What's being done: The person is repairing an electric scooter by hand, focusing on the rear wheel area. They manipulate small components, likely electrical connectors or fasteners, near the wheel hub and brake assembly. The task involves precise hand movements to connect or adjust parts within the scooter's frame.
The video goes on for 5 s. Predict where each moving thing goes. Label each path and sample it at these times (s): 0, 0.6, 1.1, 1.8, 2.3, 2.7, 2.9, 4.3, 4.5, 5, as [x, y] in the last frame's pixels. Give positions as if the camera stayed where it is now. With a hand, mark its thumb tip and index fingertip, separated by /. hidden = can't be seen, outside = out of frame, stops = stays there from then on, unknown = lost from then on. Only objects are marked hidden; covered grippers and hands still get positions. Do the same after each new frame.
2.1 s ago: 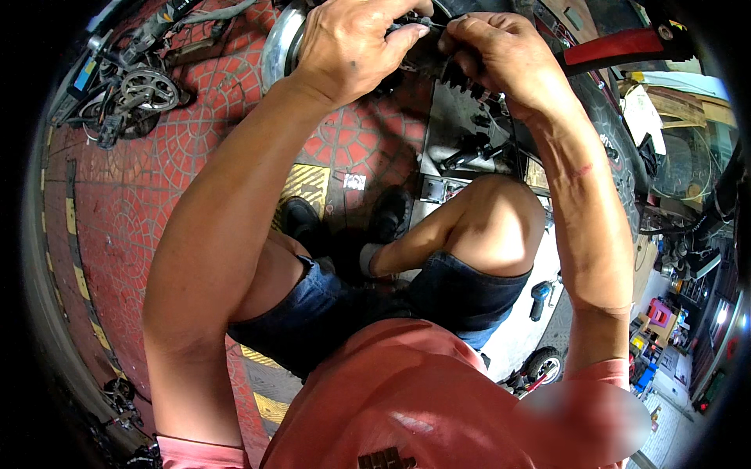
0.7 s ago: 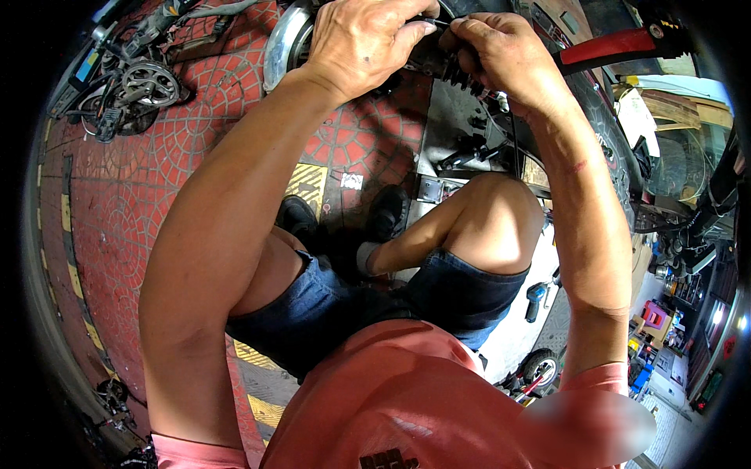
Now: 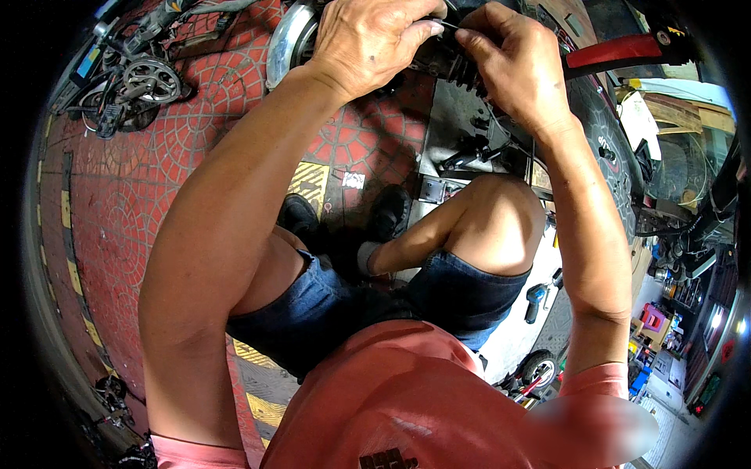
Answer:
left hand: [433, 26]/[438, 9] [434, 21]/[432, 7] [535, 133]/[537, 133] [568, 122]/[577, 136] [582, 130]/[584, 132] [581, 128]/[582, 129] [586, 131]/[587, 131] [579, 125]/[584, 123] stops
right hand: [471, 35]/[477, 30] [462, 30]/[468, 23] [453, 31]/[465, 20] [448, 25]/[465, 17] [449, 22]/[465, 17] [449, 25]/[465, 17] [451, 26]/[466, 18] [448, 28]/[463, 18] [450, 27]/[464, 17] [449, 29]/[469, 22]

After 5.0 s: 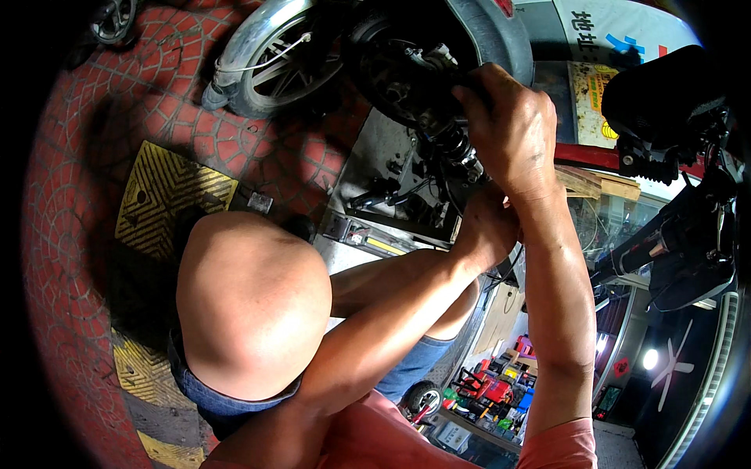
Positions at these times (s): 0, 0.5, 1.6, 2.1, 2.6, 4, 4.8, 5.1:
left hand: [524, 202]/[523, 196] [517, 198]/[523, 197] [504, 194]/[518, 189] [500, 154]/[499, 136] [484, 105]/[491, 100] [448, 102]/[473, 94] [450, 97]/[471, 88] [454, 94]/[472, 86]
right hand: [460, 90]/[478, 90] [462, 87]/[475, 92] [464, 89]/[476, 82] [463, 82]/[474, 88] [485, 100]/[474, 89] [466, 89]/[481, 86] stops

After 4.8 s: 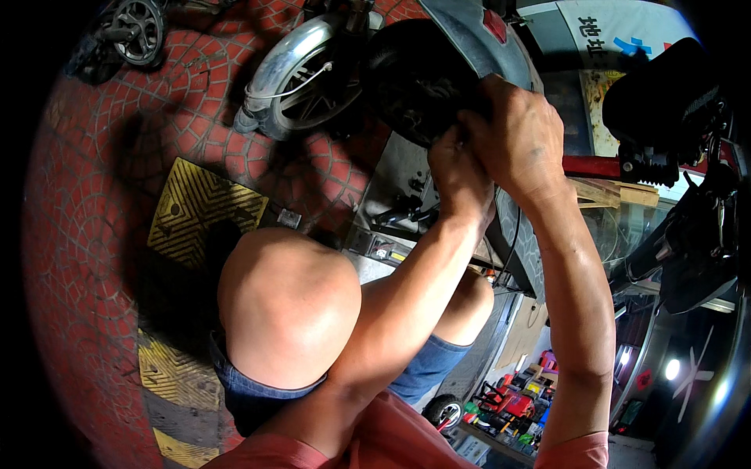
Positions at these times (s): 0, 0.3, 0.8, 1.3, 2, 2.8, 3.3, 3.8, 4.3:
thin brake cable with black sheath: hidden hidden hidden hidden [472, 116] [458, 110] stops
left hand: [458, 119]/[477, 109] [462, 116]/[478, 107] [463, 116]/[476, 106] [473, 117]/[484, 112] [426, 92]/[423, 88] [438, 90]/[440, 81] stops
right hand: [474, 110]/[485, 107] [473, 111]/[482, 106] [469, 110]/[481, 108] [480, 106]/[485, 105] [481, 130]/[476, 125] [463, 121]/[452, 123] [464, 119]/[456, 127] [462, 117]/[459, 122] [464, 117]/[470, 117]

